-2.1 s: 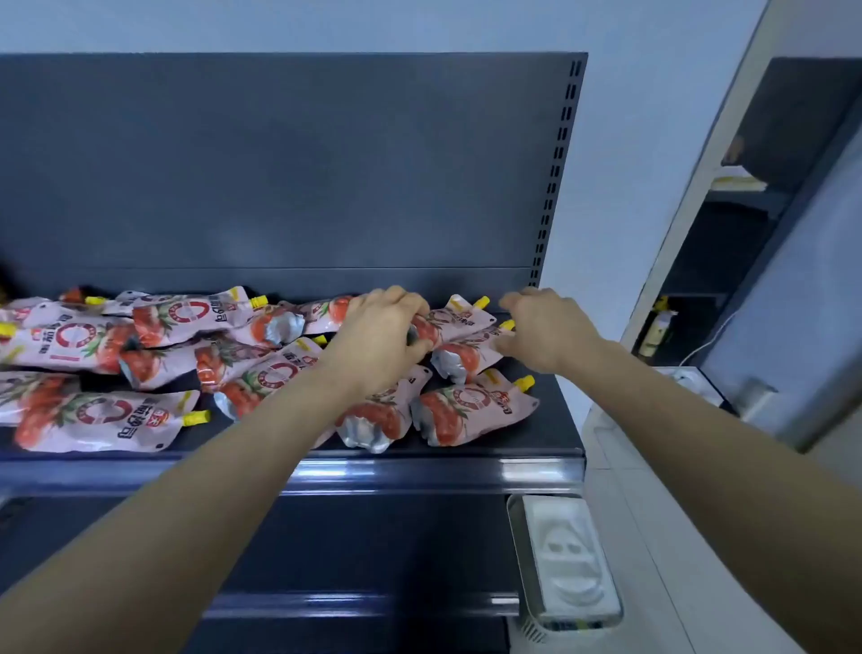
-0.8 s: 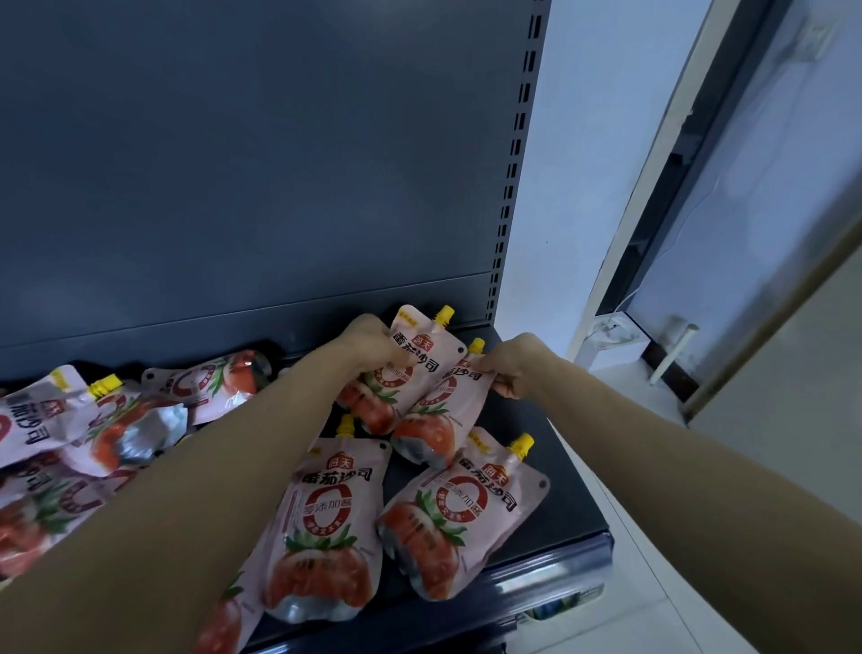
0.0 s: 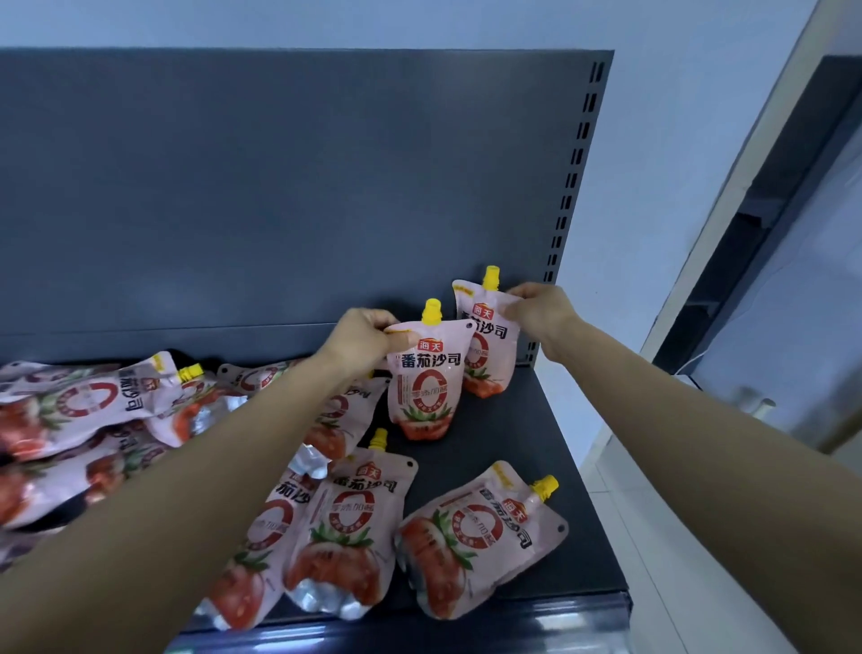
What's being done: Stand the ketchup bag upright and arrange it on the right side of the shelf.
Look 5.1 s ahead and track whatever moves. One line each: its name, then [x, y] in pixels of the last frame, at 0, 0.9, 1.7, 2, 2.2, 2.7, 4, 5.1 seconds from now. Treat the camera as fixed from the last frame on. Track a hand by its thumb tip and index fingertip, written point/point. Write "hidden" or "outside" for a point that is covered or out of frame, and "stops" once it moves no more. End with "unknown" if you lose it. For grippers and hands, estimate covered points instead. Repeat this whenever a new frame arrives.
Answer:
pink ketchup pouch with yellow cap: [488, 337] [480, 306] stops
pink ketchup pouch with yellow cap: [427, 378] [493, 379] [493, 357] stops
pink ketchup pouch with yellow cap: [477, 535] [477, 535] [477, 535] [477, 535] [478, 534] [473, 537] [494, 461] [553, 428]
pink ketchup pouch with yellow cap: [347, 530] [347, 530] [347, 530] [347, 530] [347, 530] [356, 519] [359, 512] [501, 453]
left hand: [416, 338]/[409, 343] [472, 339]/[479, 347] [452, 384]/[435, 357] [414, 442]/[401, 413] [394, 456]/[381, 420] [362, 478]/[363, 431] [386, 458]/[386, 428] [519, 396]/[498, 387]
right hand: [503, 305]/[497, 303] [552, 299]/[538, 294] [512, 471]/[542, 461] [521, 518]/[517, 467] [516, 529]/[525, 462] [515, 522]/[541, 513] [529, 390]/[526, 392] [538, 372]/[534, 365]

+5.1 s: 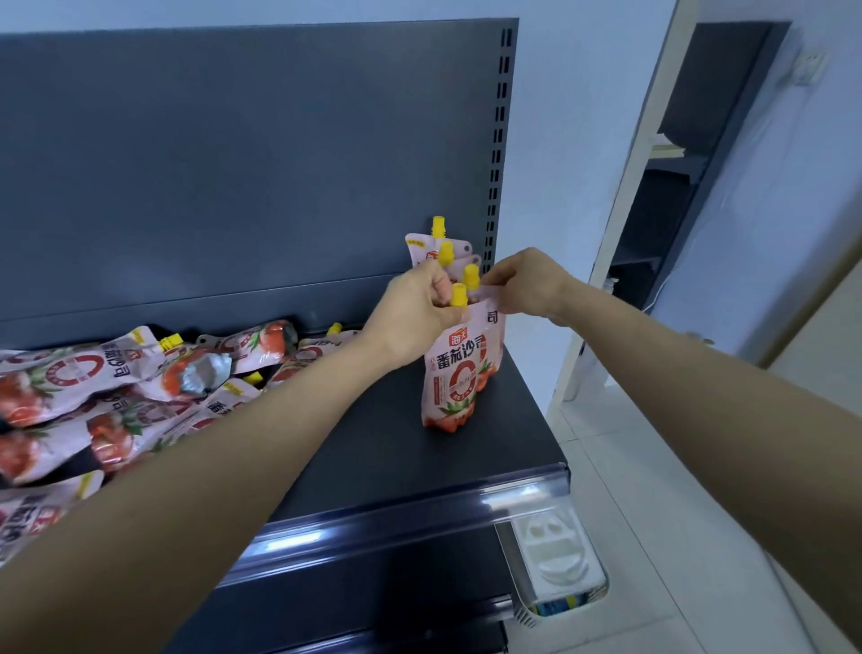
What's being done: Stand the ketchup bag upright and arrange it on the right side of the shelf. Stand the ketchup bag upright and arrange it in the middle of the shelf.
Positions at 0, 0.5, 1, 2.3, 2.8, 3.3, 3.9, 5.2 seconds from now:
pink ketchup pouch with yellow cap: [490, 330] [410, 336] stops
pink ketchup pouch with yellow cap: [457, 369] [469, 373] [362, 356] stops
pink ketchup pouch with yellow cap: [317, 351] [317, 351] [317, 351] hidden [319, 306] [333, 308] [338, 286] [326, 272]
pink ketchup pouch with yellow cap: [259, 465] [259, 465] [259, 465] [259, 465] [259, 465] [267, 456] [271, 381] [333, 317]
left hand: [463, 312]/[443, 301] [474, 322]/[456, 309] [380, 285]/[380, 254] [232, 388]/[249, 351] [287, 400]/[295, 374] [299, 418]/[285, 403] [300, 332]/[283, 324] [164, 360]/[181, 339]
right hand: [480, 297]/[478, 294] [521, 264]/[493, 261] [432, 221]/[439, 210] unknown

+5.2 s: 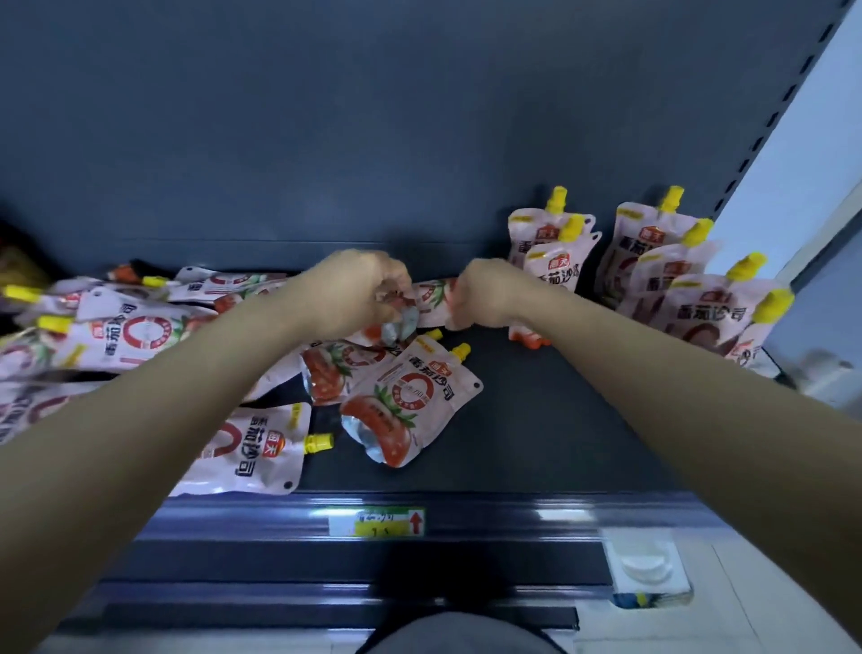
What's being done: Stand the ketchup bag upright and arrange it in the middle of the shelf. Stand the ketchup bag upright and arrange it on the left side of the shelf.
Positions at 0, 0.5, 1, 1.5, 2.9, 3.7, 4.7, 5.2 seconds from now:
pink ketchup pouch with yellow cap: [409, 401] [406, 407] [399, 417] [388, 376] [514, 347] [587, 293] [550, 326] [550, 326]
pink ketchup pouch with yellow cap: [256, 294] [256, 294] [256, 294] [279, 297] [307, 278] [589, 389] [571, 406] [571, 406]
left hand: [396, 309]/[408, 290] [346, 355]/[361, 323] [339, 344]/[346, 319] [315, 309]/[306, 281] [309, 220]/[299, 222] [572, 334]/[579, 342] [518, 306]/[510, 287] [309, 299]/[302, 289]
right hand: [453, 323]/[477, 323] [436, 389]/[462, 357] [432, 392]/[458, 380] [430, 328]/[422, 322] [514, 302]/[540, 280] [619, 258]/[603, 260] [581, 188]/[553, 205] [385, 263]/[394, 257]

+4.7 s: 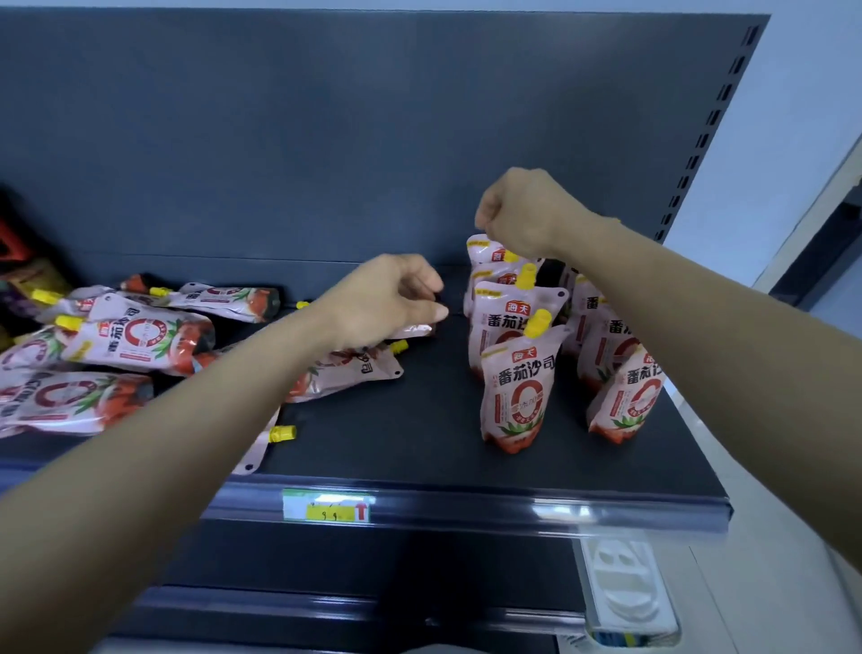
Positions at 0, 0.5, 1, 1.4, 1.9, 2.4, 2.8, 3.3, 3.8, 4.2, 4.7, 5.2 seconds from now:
pink ketchup pouch with yellow cap: [340, 324] [340, 324] [340, 324] [340, 319] [345, 318] [310, 299] [317, 287] [374, 292] [396, 309] [379, 294] stops
pink ketchup pouch with yellow cap: [414, 328] [414, 328] [414, 328] [413, 323] [418, 332] [405, 318] [392, 274] [422, 264] [398, 254] stops
pink ketchup pouch with yellow cap: [343, 371] [343, 371] [343, 371] [343, 371] [343, 371] [343, 371] [343, 371] [343, 371] [343, 371] [343, 371] [343, 371] [324, 373]
left hand: [447, 310]/[443, 294] [281, 303]/[275, 294] [305, 313]/[282, 322] [334, 314]/[303, 324] [325, 305]/[308, 307] [292, 278]/[285, 274] [316, 268]/[298, 264] [370, 273]/[354, 267] [397, 296]/[398, 283] [346, 287]/[348, 275] [280, 320]/[283, 308] [276, 341]/[273, 318]
right hand: [506, 215]/[490, 229] [350, 276]/[360, 272] [370, 304]/[376, 288] [388, 323]/[406, 313] [396, 328]/[405, 324] [372, 309]/[386, 302] [411, 256]/[411, 249] [439, 238]/[434, 237] [443, 207]/[434, 214] [394, 198]/[379, 212] [329, 309]/[341, 307] [313, 371]/[352, 347]

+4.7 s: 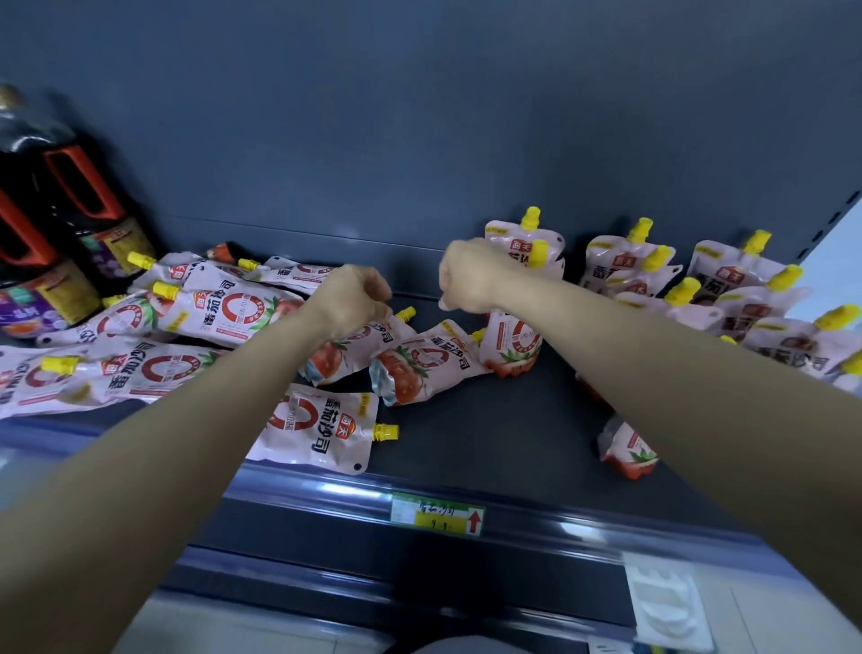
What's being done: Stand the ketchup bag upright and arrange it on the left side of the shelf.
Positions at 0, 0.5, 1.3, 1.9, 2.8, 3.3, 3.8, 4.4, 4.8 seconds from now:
pink ketchup pouch with yellow cap: [428, 364] [423, 368] [405, 363] [385, 325] [504, 353] [521, 360] [533, 327] [512, 337] [512, 337]
pink ketchup pouch with yellow cap: [353, 348] [349, 343] [343, 348] [315, 330] [401, 336] [440, 376] [508, 419] [539, 420] [528, 404]
left hand: [388, 309]/[389, 296] [373, 330]/[367, 304] [381, 332]/[362, 296] [341, 286]/[330, 283] [399, 292]/[398, 291] [429, 320]/[428, 322] [494, 367]/[496, 370] [524, 377]/[542, 366] [425, 314]/[443, 310]
right hand: [448, 304]/[465, 304] [417, 367]/[450, 342] [397, 356]/[423, 348] [374, 307]/[388, 296] [521, 316]/[529, 302] [542, 318]/[565, 318] [560, 318]/[549, 309] [581, 310]/[568, 300] [518, 255]/[500, 257]

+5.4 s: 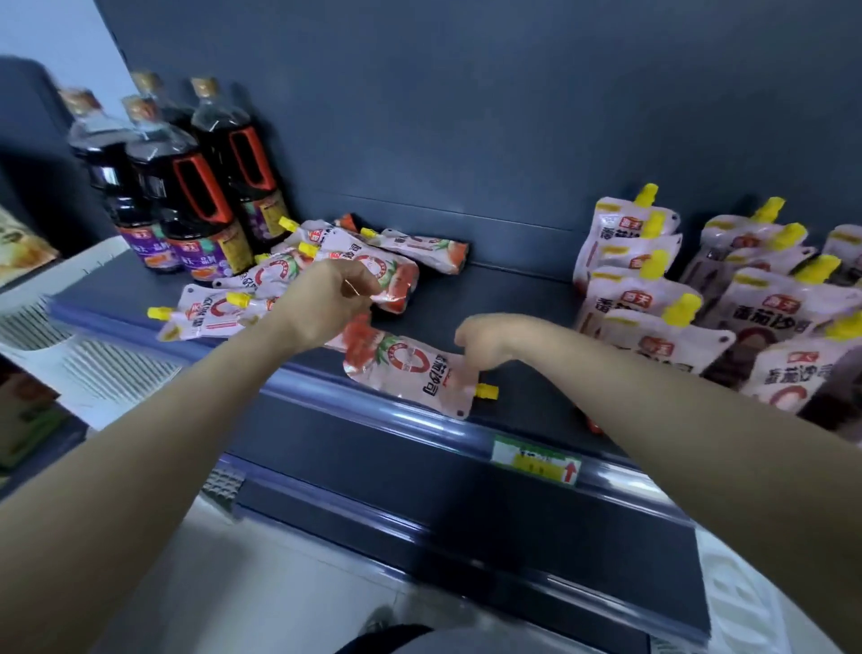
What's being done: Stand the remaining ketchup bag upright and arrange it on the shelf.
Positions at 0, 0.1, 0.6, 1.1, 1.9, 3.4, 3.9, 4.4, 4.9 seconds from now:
pink ketchup pouch with yellow cap: [411, 368] [407, 366] [401, 352] [464, 293] [509, 257] [493, 270] stops
pink ketchup pouch with yellow cap: [365, 267] [365, 267] [354, 265] [382, 264] [426, 283] [508, 289] stops
pink ketchup pouch with yellow cap: [300, 311] [300, 311] [300, 311] [300, 311] [300, 311] [300, 311] [315, 317] [333, 318] [340, 306]
left hand: [368, 297]/[377, 294] [349, 289]/[356, 285] [332, 268]/[318, 267] [349, 247]/[339, 244] [411, 254]/[413, 252] [333, 225]/[334, 217] [264, 300]/[221, 303] [297, 305]/[264, 314] [307, 273]/[277, 265]
right hand: [453, 383]/[471, 369] [442, 400]/[464, 374] [462, 369]/[459, 353] [478, 257]/[482, 259] [530, 218]/[523, 213] [416, 157]/[414, 162] [369, 229]/[371, 219] [408, 239]/[370, 218] [407, 251]/[370, 223]

